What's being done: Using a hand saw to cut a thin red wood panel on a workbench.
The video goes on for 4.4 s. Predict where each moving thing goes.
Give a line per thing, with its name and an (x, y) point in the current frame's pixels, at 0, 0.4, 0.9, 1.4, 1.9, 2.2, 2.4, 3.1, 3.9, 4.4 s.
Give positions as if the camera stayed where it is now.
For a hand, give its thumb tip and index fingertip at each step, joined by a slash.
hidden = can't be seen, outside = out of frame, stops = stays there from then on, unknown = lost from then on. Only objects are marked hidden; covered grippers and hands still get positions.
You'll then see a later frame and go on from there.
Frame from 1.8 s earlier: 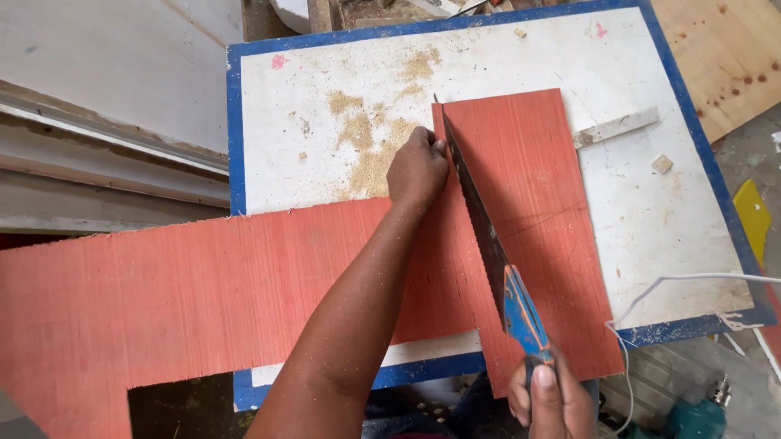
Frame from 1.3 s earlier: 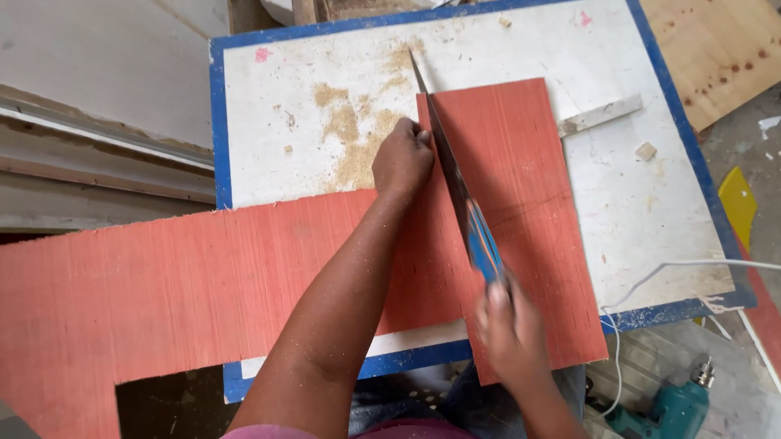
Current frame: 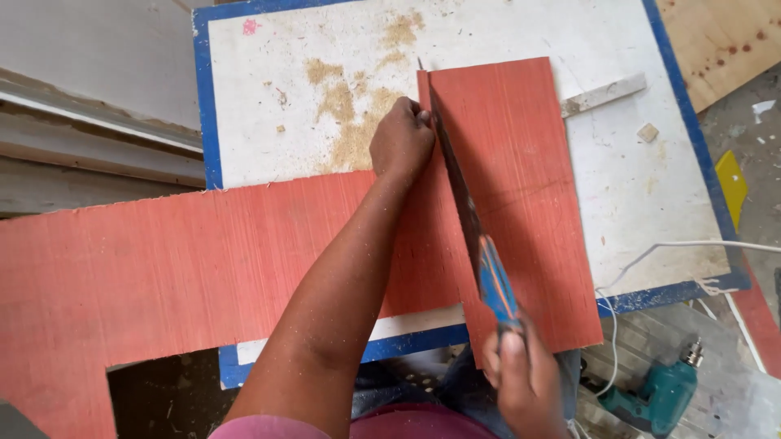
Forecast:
hand saw with blue handle: (476, 232) (448, 126) (449, 128) (474, 216) (452, 140) (471, 202) (447, 118) (450, 141) (478, 243) (451, 133)
left hand: (422, 112)/(420, 121) (420, 111)/(422, 116) (422, 111)/(427, 132) (422, 126)/(423, 135) (423, 126)/(422, 133) (423, 127)/(422, 135) (429, 126)/(425, 128) (429, 124)/(426, 128) (429, 126)/(426, 130) (425, 120)/(429, 125)
right hand: (509, 315)/(485, 339) (481, 204)/(452, 216) (483, 205)/(455, 207) (505, 303)/(491, 332) (484, 229)/(476, 257) (502, 281)/(487, 318) (483, 208)/(456, 209) (488, 234)/(461, 230) (511, 328)/(476, 335) (482, 210)/(460, 202)

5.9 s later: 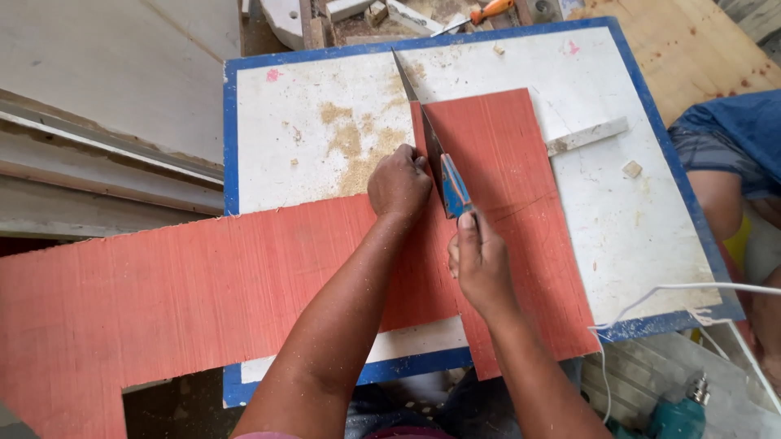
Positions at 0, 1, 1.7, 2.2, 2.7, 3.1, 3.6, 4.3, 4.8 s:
hand saw with blue handle: (438, 156) (467, 249) (445, 195) (447, 205) (470, 268) (458, 239) (446, 195) (471, 260) (447, 207)
left hand: (418, 161)/(417, 168) (424, 162)/(417, 165) (425, 171)/(418, 172) (419, 176)/(413, 178) (418, 176)/(415, 179) (426, 176)/(417, 174) (418, 165)/(416, 165) (416, 181)/(415, 177) (412, 183)/(414, 178)
right hand: (471, 230)/(464, 254) (500, 318)/(477, 355) (484, 276)/(456, 269) (481, 280)/(473, 309) (503, 341)/(489, 366) (499, 324)/(472, 324) (483, 275)/(466, 260) (510, 352)/(487, 349) (486, 290)/(470, 292)

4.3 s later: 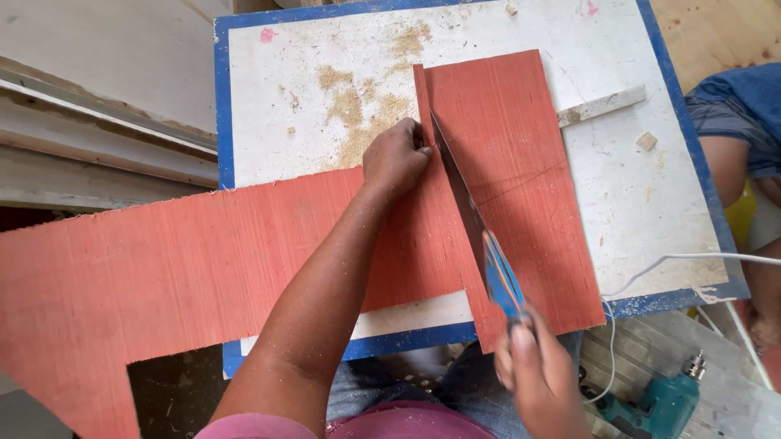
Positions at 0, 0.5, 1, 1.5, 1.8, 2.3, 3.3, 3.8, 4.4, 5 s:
hand saw with blue handle: (478, 232) (455, 176) (475, 217) (484, 229) (489, 211) (482, 212) (504, 220) (526, 226) (539, 263) (525, 256)
thin red wood panel: (295, 246) (296, 247) (301, 261) (300, 263) (300, 224) (306, 224) (307, 233) (314, 240) (308, 252) (310, 272)
left hand: (422, 151)/(421, 146) (418, 152)/(420, 148) (410, 148)/(410, 139) (416, 164)/(405, 159) (415, 137)/(418, 142) (427, 146)/(425, 143) (430, 159)/(431, 156) (448, 167)/(445, 157) (453, 177)/(451, 167) (445, 188)/(441, 179)
right hand: (517, 324)/(492, 321) (494, 262)/(476, 265) (522, 296)/(512, 323) (527, 318)/(509, 302) (533, 299)/(520, 318) (522, 299)/(512, 316) (552, 319)/(521, 322) (586, 340)/(550, 331) (604, 372)/(557, 310) (595, 335)/(542, 286)

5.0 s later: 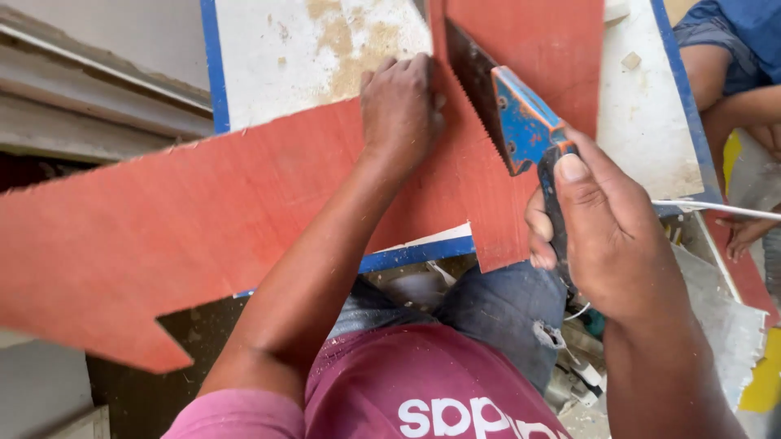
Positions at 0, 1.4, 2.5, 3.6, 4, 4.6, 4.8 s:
hand saw with blue handle: (503, 104) (473, 142) (622, 151) (552, 240) (475, 160) (541, 256) (477, 157)
thin red wood panel: (305, 189) (285, 216) (321, 225) (312, 235) (316, 234) (311, 235) (320, 238)
left hand: (431, 99)/(426, 88) (408, 101)/(398, 83) (426, 124)/(412, 99) (411, 144)/(410, 123) (410, 144)/(406, 130) (417, 146)/(406, 133) (420, 156)/(414, 141)
right hand: (564, 157)/(520, 140) (499, 249)/(514, 241) (605, 265)/(620, 247) (635, 322)/(600, 298) (553, 252)/(515, 268) (608, 325)/(560, 289) (566, 271)/(517, 243)

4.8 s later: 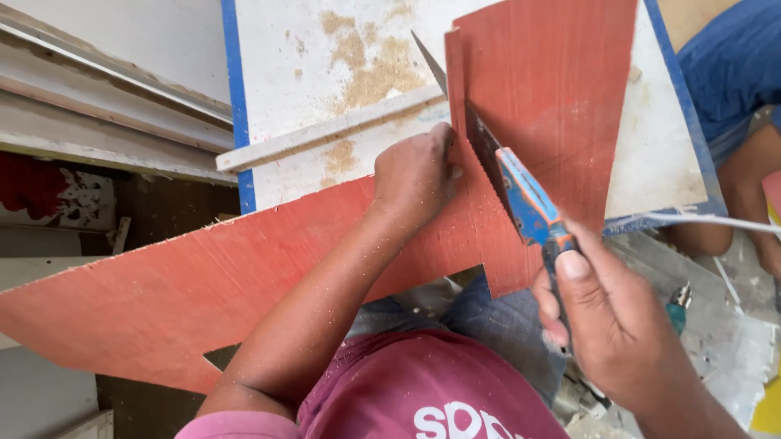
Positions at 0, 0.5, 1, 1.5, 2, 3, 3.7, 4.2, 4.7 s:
hand saw with blue handle: (500, 168) (730, 128) outside (582, 225) (552, 231) (551, 237) (556, 225) (553, 227) (574, 222)
thin red wood panel: (342, 241) (340, 240) (395, 66) (418, 73) (400, 93) (404, 31) outside outside outside
left hand: (441, 168)/(436, 153) (421, 182)/(383, 173) (498, 33)/(487, 17) (500, 64)/(476, 58) (388, 30)/outside outside outside outside outside
right hand: (584, 279)/(536, 251) (687, 266)/(682, 293) (723, 290)/(733, 297) (581, 325)/(585, 314) (556, 320)/(570, 284) (555, 337)/(568, 302) (580, 349)/(583, 294) (579, 341)/(590, 294) (628, 293)/(600, 334)

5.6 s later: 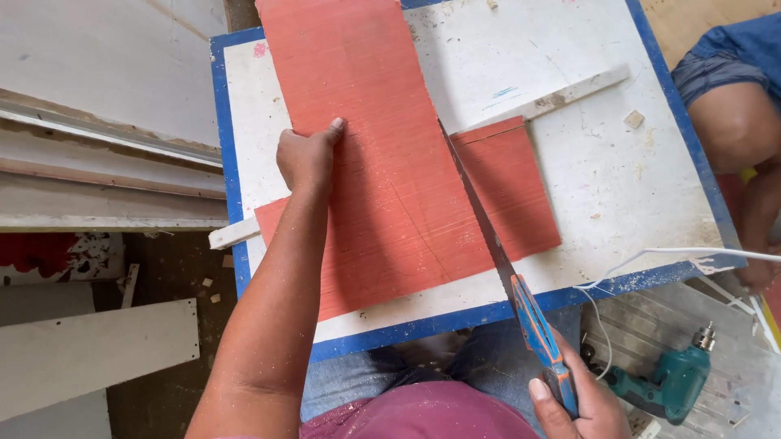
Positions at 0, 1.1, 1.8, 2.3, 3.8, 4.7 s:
hand saw with blue handle: (505, 271) (507, 255) (495, 237) (488, 222) (469, 181) (510, 248)
thin red wood panel: (366, 128) (352, 117) (353, 121) stops
left hand: (339, 122)/(312, 141) (433, 184)/(425, 146) stops
right hand: (534, 374)/(538, 329) (547, 351)/(546, 311) (526, 312)/(525, 272) (516, 293)/(512, 262) (492, 258)/(503, 235) (546, 329)/(542, 304)

